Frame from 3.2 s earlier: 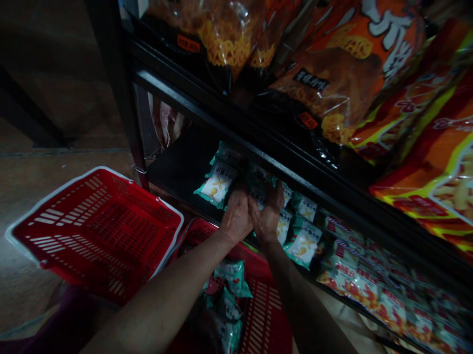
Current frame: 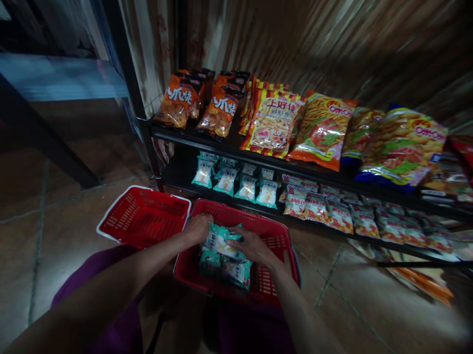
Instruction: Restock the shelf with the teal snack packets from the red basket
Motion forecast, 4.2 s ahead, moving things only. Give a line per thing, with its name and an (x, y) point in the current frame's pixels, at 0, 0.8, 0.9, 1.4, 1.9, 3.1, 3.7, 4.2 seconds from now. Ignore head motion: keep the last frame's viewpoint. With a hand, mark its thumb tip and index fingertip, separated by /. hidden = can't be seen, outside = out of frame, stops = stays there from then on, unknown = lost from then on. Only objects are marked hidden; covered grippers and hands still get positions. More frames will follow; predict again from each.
teal snack packet: (221, 241) (211, 238) (210, 240) (199, 235) (205, 228) (205, 217) (203, 214) (206, 210)
left hand: (207, 224)/(212, 226) (197, 221)/(202, 224) (196, 221)/(201, 223) (189, 215)/(190, 217) (200, 212)/(198, 215) (193, 204)/(192, 204) (194, 192)/(191, 196) (198, 188)/(194, 192)
right hand: (227, 241)/(226, 231) (215, 232)/(214, 227) (212, 232)/(212, 226) (203, 229)/(205, 225) (218, 227)/(219, 222) (212, 223)/(214, 222) (211, 219)/(212, 219) (213, 224)/(215, 220)

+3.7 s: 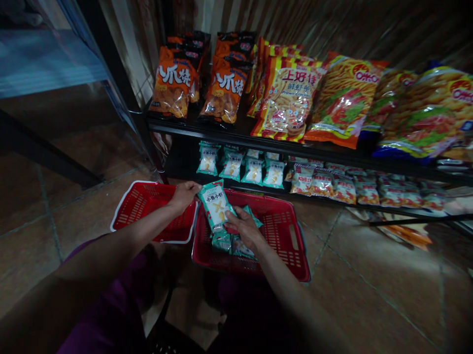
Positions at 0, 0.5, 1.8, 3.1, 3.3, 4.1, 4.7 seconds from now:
teal snack packet: (217, 206) (219, 203) (217, 198) (218, 198) (219, 199) (215, 197) (213, 195)
left hand: (205, 186)/(201, 190) (208, 182)/(204, 186) (213, 191)/(213, 190) (210, 192)/(207, 191) (210, 192)/(205, 187) (202, 182)/(205, 186) (197, 178)/(199, 182)

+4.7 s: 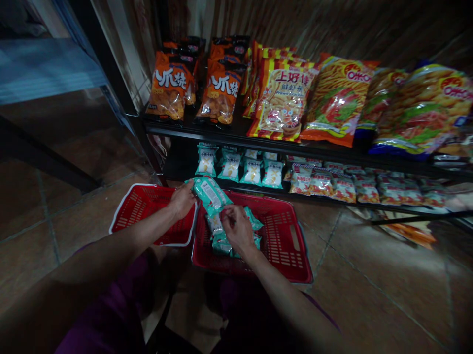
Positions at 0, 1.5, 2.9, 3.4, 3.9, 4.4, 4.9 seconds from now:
left hand: (195, 180)/(196, 184) (199, 182)/(203, 182) (204, 185)/(203, 184) (202, 184)/(198, 184) (204, 187)/(199, 188) (203, 189)/(198, 190) (203, 191)/(197, 191)
right hand: (225, 216)/(223, 209) (233, 206)/(233, 206) (232, 209)/(233, 204) (233, 207)/(234, 202) (235, 209)/(234, 198) (232, 216)/(218, 201) (211, 225)/(215, 202)

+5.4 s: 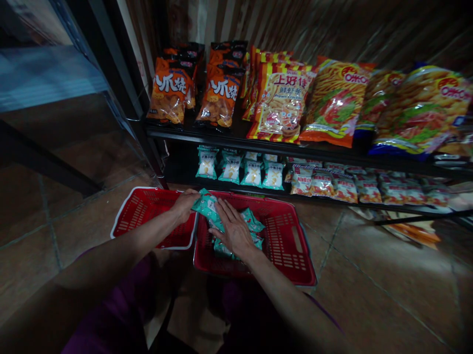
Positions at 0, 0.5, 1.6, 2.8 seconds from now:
right hand: (213, 229)/(215, 203) (217, 221)/(219, 203) (220, 210)/(219, 208) (216, 220)/(214, 218)

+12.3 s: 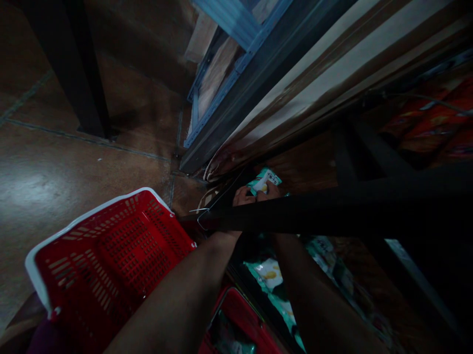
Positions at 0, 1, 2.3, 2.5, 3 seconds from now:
teal snack packet: (264, 183) (269, 202) stops
left hand: (251, 199)/(256, 188) (251, 211)/(257, 207) outside outside unknown

